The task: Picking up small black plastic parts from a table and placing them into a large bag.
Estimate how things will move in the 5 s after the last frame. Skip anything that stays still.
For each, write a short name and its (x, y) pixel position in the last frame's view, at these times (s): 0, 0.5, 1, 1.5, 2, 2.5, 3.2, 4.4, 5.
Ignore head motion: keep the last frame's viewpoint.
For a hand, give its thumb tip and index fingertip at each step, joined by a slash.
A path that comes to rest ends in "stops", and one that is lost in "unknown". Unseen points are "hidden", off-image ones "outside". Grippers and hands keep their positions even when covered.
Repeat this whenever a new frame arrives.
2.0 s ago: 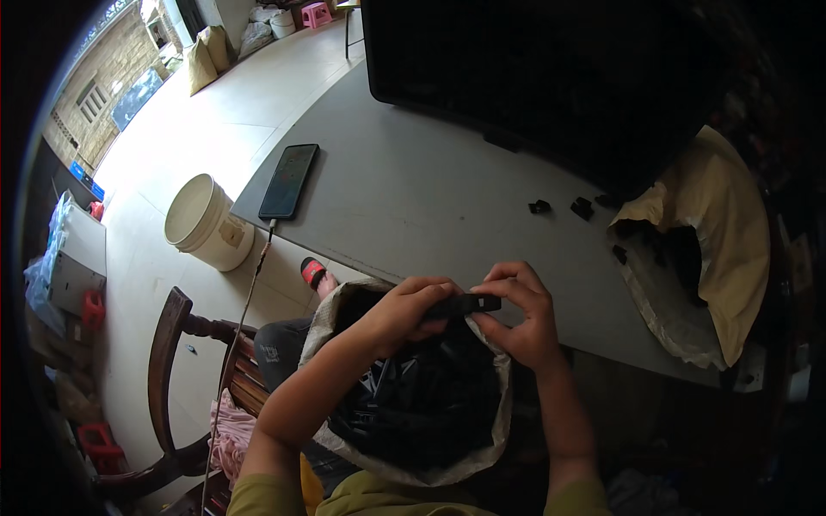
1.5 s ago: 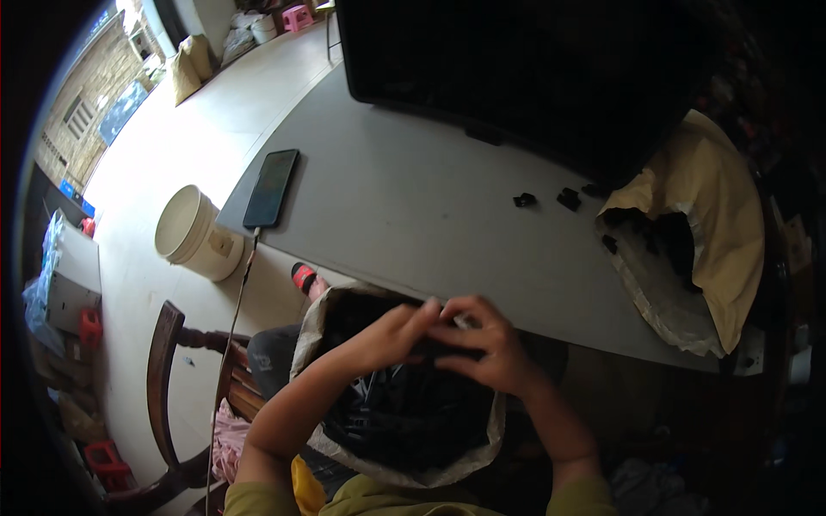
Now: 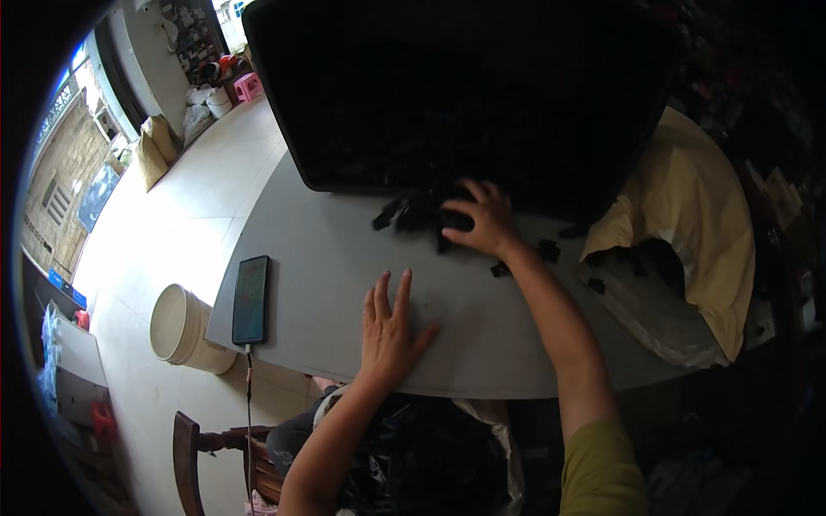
handful of black plastic clips: (423, 212) (419, 265) stops
long black plastic clip: hidden hidden hidden (385, 310) (356, 354) (430, 439) hidden hidden hidden
long black plastic clip: hidden hidden hidden (446, 340) (446, 340) (446, 340) (446, 340) (458, 399) (460, 425)
small black plastic cap: hidden (519, 302) (519, 302) (519, 302) (491, 337) (459, 419) hidden hidden hidden
small black plastic cap: hidden hidden hidden hidden (469, 319) (469, 319) (469, 319) (485, 395) (481, 424)
left hand: (433, 326)/(406, 273) (403, 293)/(368, 242) (326, 297)/(304, 273) (383, 315)/(376, 294) (363, 372)/(353, 357) (411, 439)/(415, 431) (432, 462)/(427, 461) (451, 363)/(458, 387) (445, 393)/(456, 419)
right hand: (447, 234)/(446, 201) (536, 241)/(547, 221) (461, 291)/(470, 256) (481, 321)/(470, 298) (485, 364)/(473, 347) (454, 446)/(443, 422) (487, 368)/(474, 356) (483, 385)/(488, 352) (484, 433)/(476, 409)

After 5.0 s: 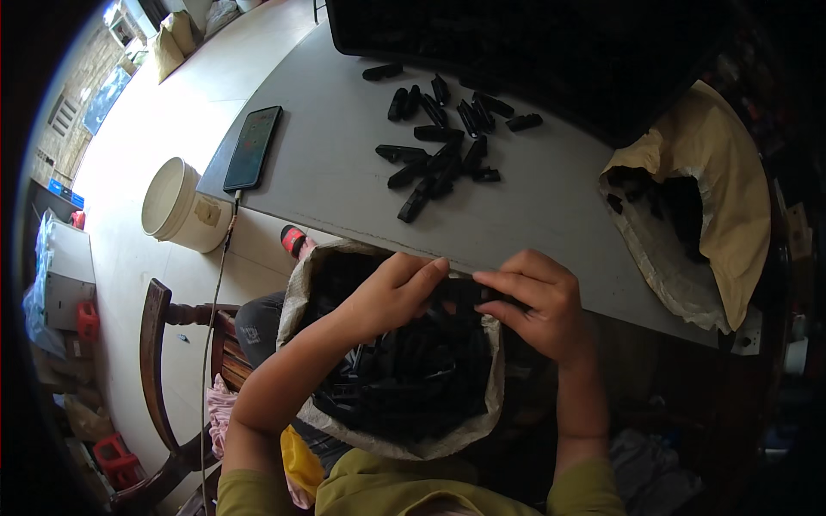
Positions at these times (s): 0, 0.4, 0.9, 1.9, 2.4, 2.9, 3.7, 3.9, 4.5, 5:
long black plastic clip: (414, 201) (414, 201) (415, 188) (448, 254) hidden hidden hidden hidden hidden hidden
long black plastic clip: hidden hidden (446, 188) (446, 188) (446, 188) (451, 191) (478, 250) (485, 254) hidden hidden
small black plastic cap: (485, 175) (485, 175) (506, 187) (479, 266) hidden hidden hidden hidden hidden hidden
small black plastic cap: hidden hidden hidden hidden (617, 200) (588, 201) (502, 259) (505, 262) hidden hidden
left hand: (446, 252)/(449, 293) (435, 306)/(425, 339) (414, 206)/(402, 187) (427, 211)/(440, 229) (427, 275)/(441, 269) (444, 228)/(432, 216) (465, 217)/(471, 225) (466, 221)/(474, 225) (453, 266)/(464, 262) (420, 248)/(426, 224)
right hand: (478, 313)/(477, 276) (467, 314)/(464, 280) (499, 193)/(501, 169) (466, 281)/(478, 250) (480, 283)/(485, 254) (575, 208)/(582, 198) (480, 274)/(496, 259) (481, 272)/(498, 262) (490, 277)/(506, 264) (604, 181)/(619, 165)

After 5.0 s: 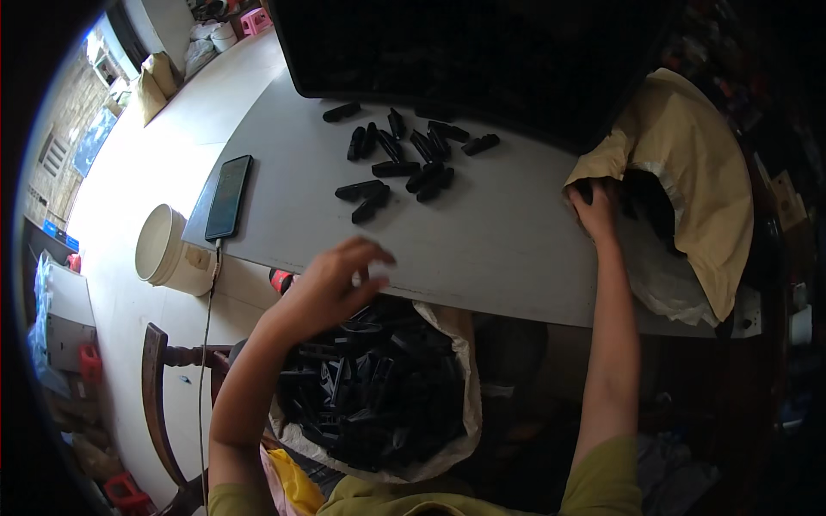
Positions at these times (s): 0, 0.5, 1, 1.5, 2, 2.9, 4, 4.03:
long black plastic clip: (370, 205) (380, 226) (408, 304) (429, 305) (424, 307) hidden hidden hidden
long black plastic clip: (359, 191) (359, 191) (359, 191) (359, 191) (359, 191) (358, 190) (415, 295) (415, 292)
handful of small black plastic caps: (585, 191) (522, 217) (501, 218) stops
left hand: (381, 284)/(385, 260) (373, 229)/(375, 215) (399, 288)/(403, 292) (412, 279)/(422, 289) (400, 288)/(415, 291) (362, 199)/(363, 179) (401, 276)/(410, 276) (403, 277)/(412, 277)
right hand: (572, 189)/(586, 170) (508, 233)/(516, 209) (533, 247)/(526, 232) (452, 317)/(452, 284) (442, 324)/(447, 292) (491, 256)/(489, 236) (437, 318)/(436, 285) (435, 319)/(434, 286)

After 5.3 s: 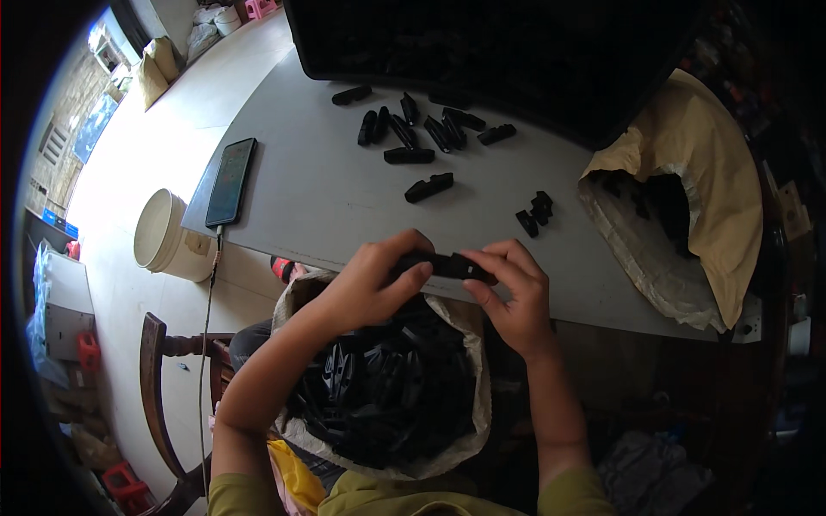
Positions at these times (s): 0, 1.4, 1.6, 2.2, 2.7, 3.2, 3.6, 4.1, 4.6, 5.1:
long black plastic clip: (429, 187) (420, 190) (427, 233) (426, 299) hidden hidden hidden hidden hidden hidden
long black plastic clip: (409, 156) (409, 156) (409, 156) (409, 156) (409, 156) (398, 169) (429, 262) (431, 299) hidden hidden
small black plastic cap: hidden hidden hidden hidden hidden (543, 205) (543, 205) (543, 205) (543, 205) (532, 232)
left hand: (420, 267)/(416, 258) (422, 195)/(424, 173) (421, 209)/(431, 221) (422, 253)/(426, 284) (393, 321)/(386, 316) (404, 181)/(399, 174) (421, 242)/(432, 247) (428, 252)/(437, 286) (392, 332)/(389, 340) (402, 149)/(391, 139)
right hand: (468, 280)/(469, 251) (530, 241)/(528, 216) (513, 257)/(508, 231) (447, 318)/(450, 281) (529, 228)/(536, 211) (528, 237)/(532, 216) (460, 262)/(454, 235) (463, 314)/(464, 285) (517, 251)/(513, 223) (533, 238)/(531, 215)

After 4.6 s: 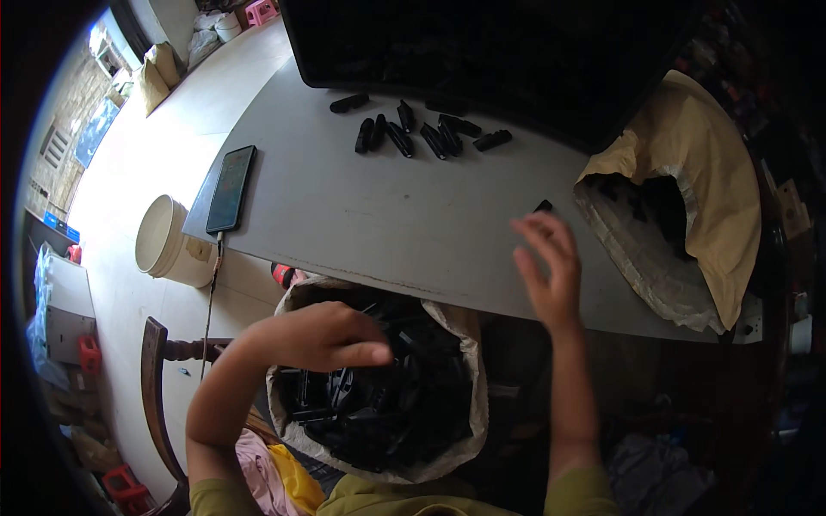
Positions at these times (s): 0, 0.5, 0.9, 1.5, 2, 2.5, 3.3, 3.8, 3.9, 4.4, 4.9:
large white woven sack of black parts: (379, 382) (379, 382) (379, 382) (379, 382) (379, 382) (379, 382) (379, 382) (377, 378) (372, 379) (359, 385) (342, 387)
long black plastic clip: (399, 139) (393, 142) (444, 251) (448, 298) (444, 296) (445, 307) (428, 328) hidden hidden hidden hidden
small black plastic cap: (543, 208) (531, 237) (506, 241) (486, 267) (466, 295) (464, 302) hidden hidden hidden hidden hidden
left hand: (391, 336)/(388, 345) (402, 155)/(391, 145) (431, 234)/(437, 235) (448, 268)/(453, 273) (433, 263)/(438, 263) (423, 275)/(437, 266) (413, 296)/(428, 285) (322, 371)/(328, 361) (307, 371)/(313, 358) (290, 374)/(294, 362) (248, 197)/(217, 176)
right hand: (516, 256)/(512, 229) (533, 243)/(530, 220) (493, 251)/(496, 223) (469, 280)/(463, 244) (469, 311)/(469, 283) (457, 317)/(465, 283) (434, 340)/(441, 307) (484, 351)/(480, 332) (439, 433)/(427, 417) outside outside

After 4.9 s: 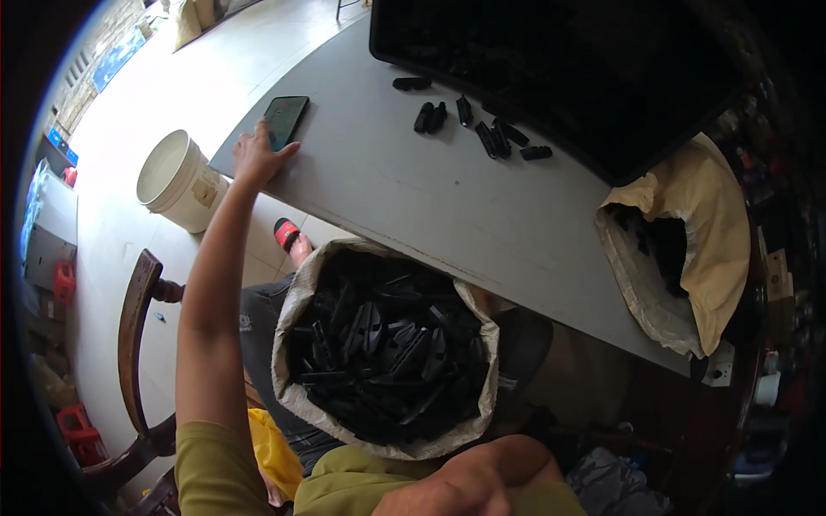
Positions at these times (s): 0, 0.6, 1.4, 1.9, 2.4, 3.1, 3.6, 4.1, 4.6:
smartphone: (277, 129) (223, 384) (233, 409) (241, 426) stops
large white woven sack of black parts: (386, 348) (386, 348) (387, 353) (387, 351) (389, 348) (337, 341) (343, 334) (350, 339) (348, 324)
left hand: (289, 147)/(261, 119) (232, 406)/(203, 385) (310, 265)/(311, 261) (342, 275)/(327, 261) (346, 277)/(333, 279) (285, 311)/(286, 321) (277, 324)/(277, 324) (292, 363)/(295, 361) (289, 330)/(295, 325)
right hand: outside outside (487, 311)/(492, 296) (486, 310)/(483, 297) (489, 310)/(486, 299) (421, 284)/(414, 274) (441, 293)/(446, 264) (460, 352)/(477, 324) (458, 317)/(445, 314)

